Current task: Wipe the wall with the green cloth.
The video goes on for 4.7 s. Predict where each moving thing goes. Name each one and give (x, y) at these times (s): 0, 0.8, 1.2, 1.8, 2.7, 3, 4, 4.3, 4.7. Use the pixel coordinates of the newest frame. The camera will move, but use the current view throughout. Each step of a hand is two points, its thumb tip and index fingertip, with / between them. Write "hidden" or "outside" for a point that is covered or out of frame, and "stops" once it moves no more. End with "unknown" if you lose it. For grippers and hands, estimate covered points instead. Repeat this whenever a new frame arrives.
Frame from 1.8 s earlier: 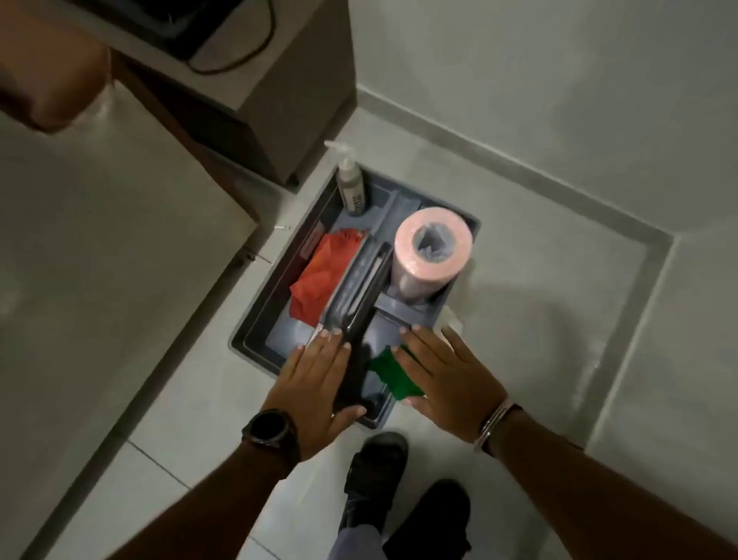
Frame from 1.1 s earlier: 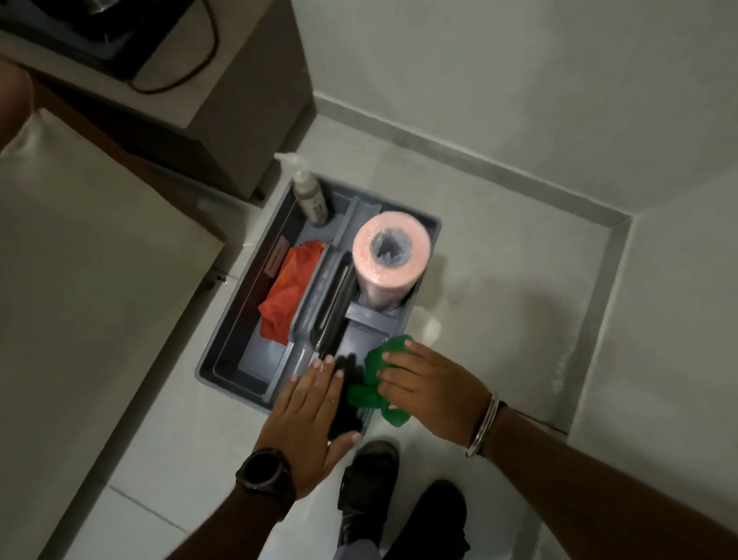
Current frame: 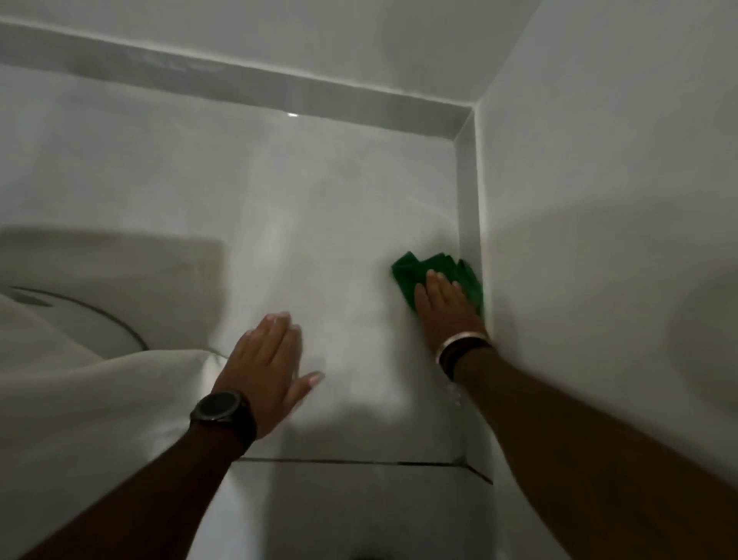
green cloth: (436, 283) (439, 421) (438, 315) (434, 309) (432, 305) (432, 268) (426, 463) (429, 398) (423, 249)
left hand: (318, 373)/(291, 331) (321, 389)/(290, 330) stops
right hand: (435, 304)/(425, 278) (385, 457)/(431, 413) (401, 333)/(426, 319) (395, 318)/(432, 288) (405, 314)/(439, 289) (403, 270)/(441, 252) (401, 484)/(434, 446) (404, 411)/(432, 379) (408, 259)/(432, 229)

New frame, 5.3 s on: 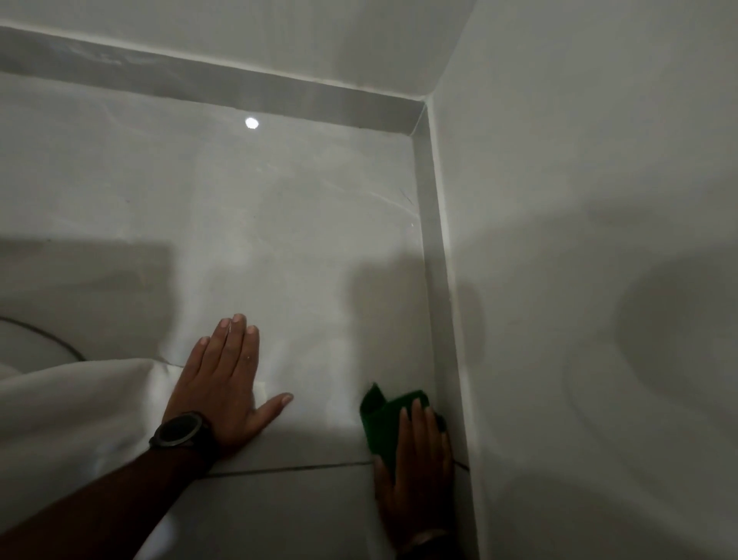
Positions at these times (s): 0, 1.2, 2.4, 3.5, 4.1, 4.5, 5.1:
green cloth: (400, 430) (387, 250) (368, 217) (402, 494) (398, 405) (387, 270) (395, 419)
right hand: (381, 453)/(405, 411) (370, 264)/(392, 239) (359, 231)/(367, 208) (378, 516)/(402, 469) (375, 425)/(397, 387) (367, 284)/(386, 259) (374, 442)/(396, 401)

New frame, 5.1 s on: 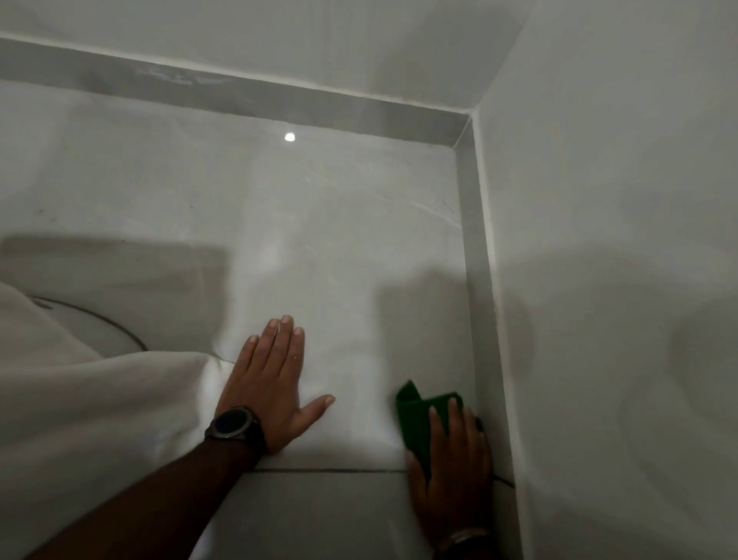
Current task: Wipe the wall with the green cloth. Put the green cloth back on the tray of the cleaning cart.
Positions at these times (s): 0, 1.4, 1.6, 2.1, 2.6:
green cloth: (435, 428) (446, 486) hidden hidden hidden
left hand: (328, 395)/(295, 333) (280, 528)/(221, 419) unknown
right hand: (414, 450)/(435, 411) (475, 487)/(465, 412) unknown

